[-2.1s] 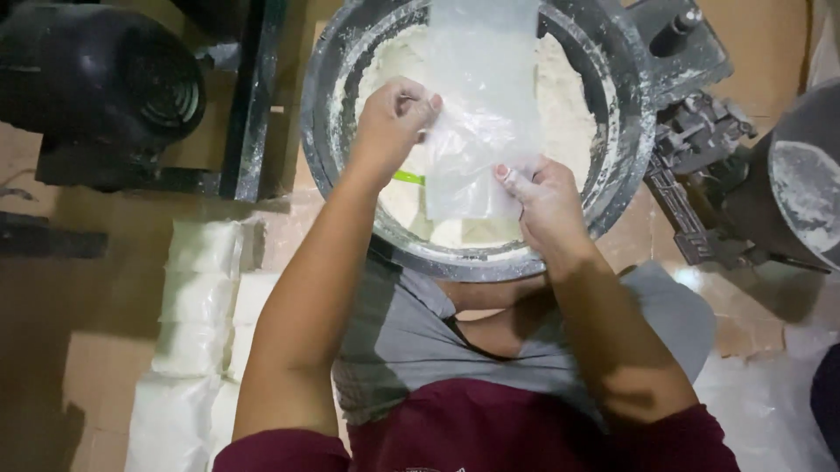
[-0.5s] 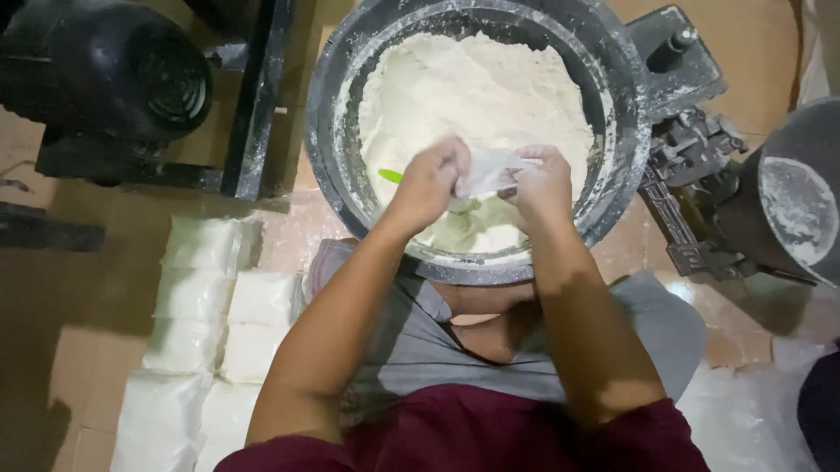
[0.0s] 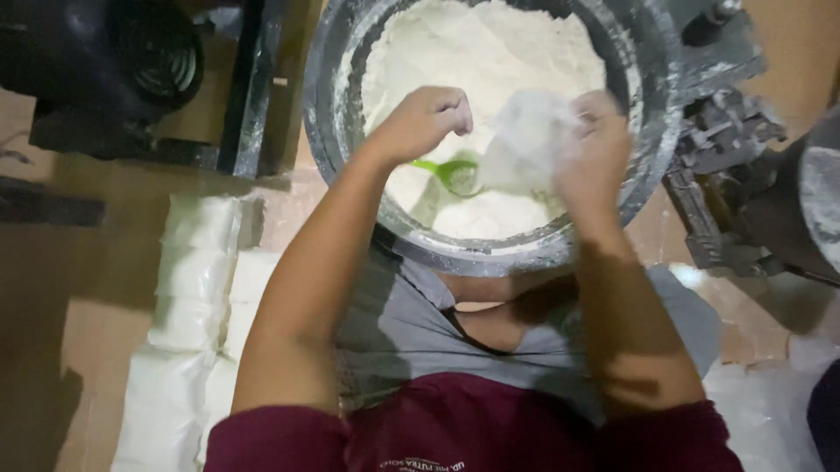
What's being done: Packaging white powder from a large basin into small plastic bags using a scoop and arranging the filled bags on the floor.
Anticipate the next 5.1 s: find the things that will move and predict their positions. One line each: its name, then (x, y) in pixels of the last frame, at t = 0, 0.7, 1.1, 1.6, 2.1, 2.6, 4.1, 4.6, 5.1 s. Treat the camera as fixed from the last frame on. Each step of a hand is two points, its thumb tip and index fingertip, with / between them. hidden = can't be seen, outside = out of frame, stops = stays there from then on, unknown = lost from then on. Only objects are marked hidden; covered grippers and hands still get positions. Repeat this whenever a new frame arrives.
clear plastic bag: (528, 142) (597, 105) (604, 111) (601, 114) (597, 93) (596, 96) (514, 111) (513, 135) (526, 110)
green plastic scoop: (444, 170) (451, 168) (483, 148) (435, 108) (419, 64) (471, 163) (441, 109) (397, 78) (420, 148)
left hand: (463, 124)/(465, 134) (467, 153)/(456, 156) (496, 148)/(479, 144) (415, 113)/(407, 115) (410, 88)/(405, 93) (455, 166)/(464, 170) (490, 123)/(489, 138) (374, 91)/(372, 91) (397, 125)/(378, 126)
right hand: (558, 124)/(569, 115) (642, 120)/(635, 102) (651, 115)/(646, 99) (654, 110)/(650, 98) (642, 104)/(650, 67) (646, 82)/(658, 71) (525, 102)/(517, 94) (530, 105)/(532, 113) (554, 81)/(550, 75)

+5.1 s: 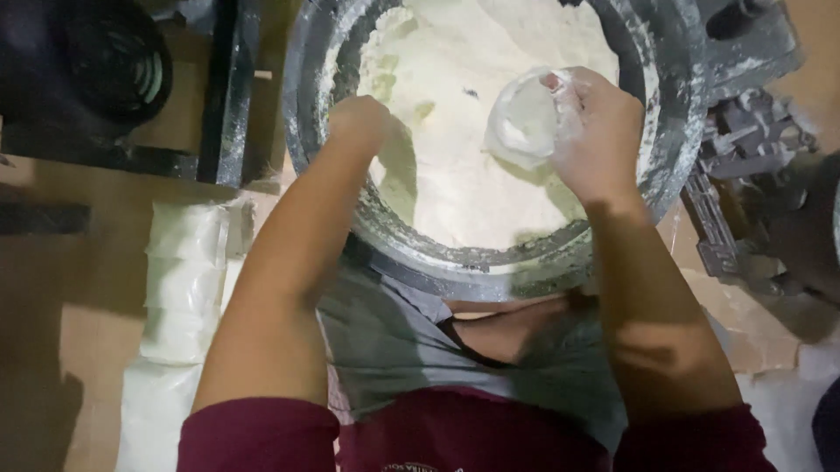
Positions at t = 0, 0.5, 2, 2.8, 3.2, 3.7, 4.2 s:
clear plastic bag: (528, 121) (515, 132) (511, 142) (520, 128) (519, 148) (508, 162) (525, 133)
green plastic scoop: (416, 157) (436, 208) (484, 133) (470, 221) (450, 223) (436, 150) hidden
left hand: (392, 128)/(372, 128) (416, 202)/(427, 209) (444, 160)/(439, 152) (452, 221)/(462, 226) (412, 218)/(424, 222) (389, 154)/(410, 147) (506, 138)/(498, 150)
right hand: (558, 89)/(554, 82) (542, 100)/(537, 108) (544, 100)/(536, 97) (564, 96)/(547, 84) (549, 103)/(540, 99) (530, 114)/(513, 103) (528, 107)/(515, 101)

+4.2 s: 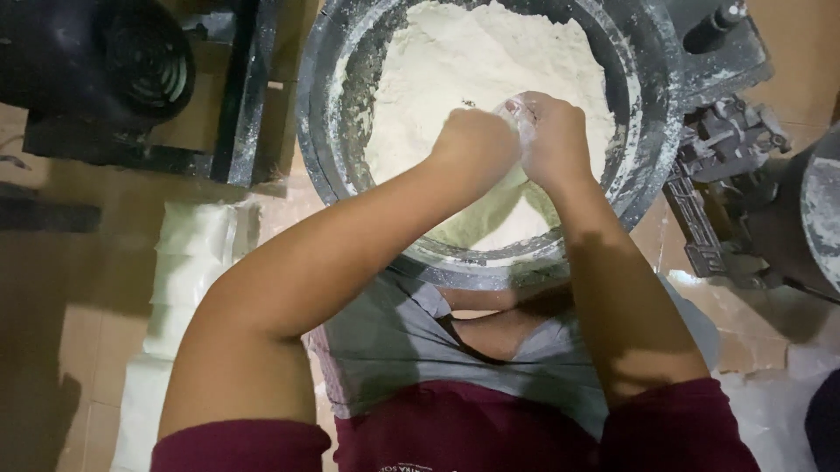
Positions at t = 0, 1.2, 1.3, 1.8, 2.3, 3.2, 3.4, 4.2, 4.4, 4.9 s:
clear plastic bag: (518, 134) (508, 135) (505, 136) (508, 129) (509, 159) (511, 133) (520, 129) (531, 99) (528, 99) (633, 74)
green plastic scoop: hidden (446, 216) (442, 218) (428, 157) (427, 174) (424, 198) stops
left hand: (502, 138)/(494, 150) (424, 214)/(441, 216) (414, 215)/(444, 215) (383, 165)/(382, 164) (503, 127)/(499, 129) (492, 122)/(469, 99) (494, 102)/(493, 98) (478, 66)/(489, 62) (474, 68)/(480, 63) outside
right hand: (521, 110)/(510, 105) (538, 109)/(538, 117) (533, 109)/(535, 113) (519, 102)/(518, 108) (527, 125)/(516, 107) (540, 122)/(540, 97) (562, 119)/(553, 100) (600, 94)/(575, 85) (579, 86)/(571, 85) (770, 34)/(752, 47)

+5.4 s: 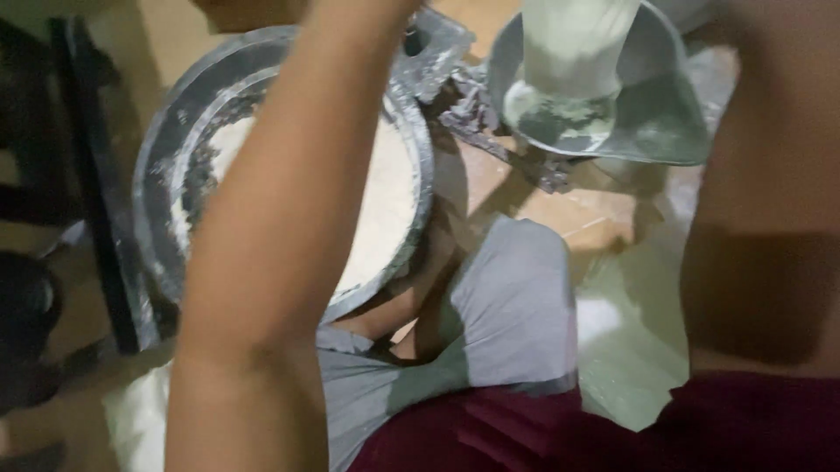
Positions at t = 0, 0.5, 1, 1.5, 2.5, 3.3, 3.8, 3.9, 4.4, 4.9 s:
clear plastic bag: (572, 46) (564, 76) (576, 78) (559, 75) (179, 440) (241, 439) (232, 437) (216, 456) outside outside
left hand: (466, 16)/(465, 7) (507, 24)/(511, 13) (497, 110)/(518, 37) (519, 56)/(524, 56) outside (202, 464)/(217, 447) outside/(209, 456) outside/(204, 467) outside outside

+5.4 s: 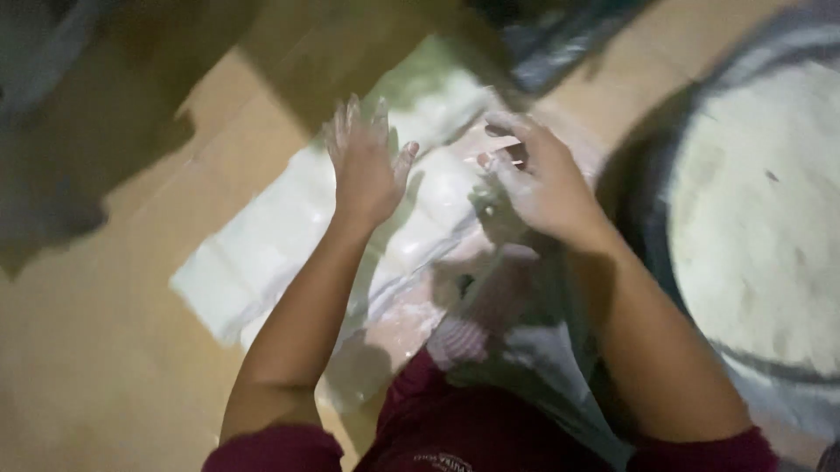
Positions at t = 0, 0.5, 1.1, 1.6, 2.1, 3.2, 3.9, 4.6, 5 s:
green plastic scoop: hidden (645, 234) (679, 147) (667, 255) (664, 263) (749, 299) (749, 299) hidden hidden
left hand: (418, 142)/(388, 113) (690, 194)/(674, 186) (640, 147)/(642, 133) (658, 250)/(661, 239) (666, 250)/(652, 243) outside outside outside outside
right hand: (494, 163)/(491, 124) outside outside outside outside outside outside outside outside

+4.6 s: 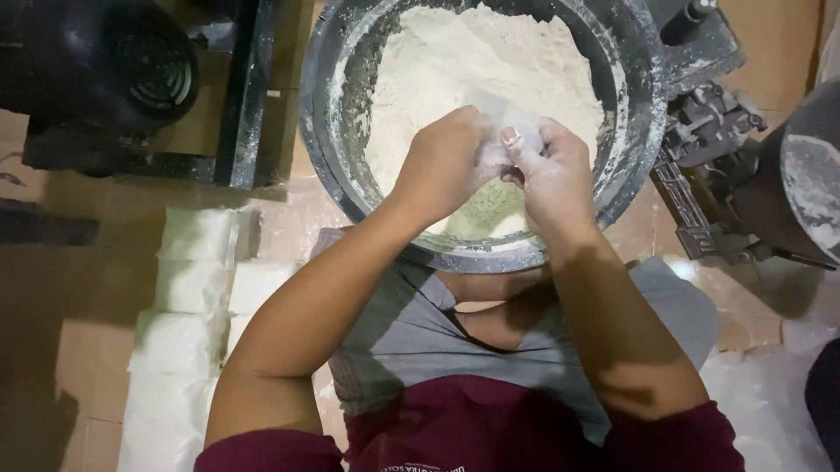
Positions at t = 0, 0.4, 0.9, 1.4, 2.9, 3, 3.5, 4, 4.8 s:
green plastic scoop: hidden hidden hidden hidden (430, 199) (414, 194) (424, 159) (423, 118) (421, 74)
clear plastic bag: (499, 131) (475, 180) (484, 143) (495, 149) (511, 141) (503, 134) (494, 147) (497, 148) (526, 146)
left hand: (496, 164)/(482, 155) (477, 157)/(461, 154) (453, 124)/(454, 109) (467, 155)/(467, 158) (411, 204)/(399, 203) (391, 201)/(379, 206) (398, 168)/(400, 160) (475, 161)/(468, 172) (406, 89)/(404, 94)
right hand: (504, 122)/(511, 136) (504, 177)/(517, 164) (511, 180)/(519, 182) (517, 156)/(527, 136) (544, 119)/(549, 134) (533, 121)/(536, 133) (500, 130)/(502, 130) (509, 129)/(502, 131) (553, 110)/(540, 101)

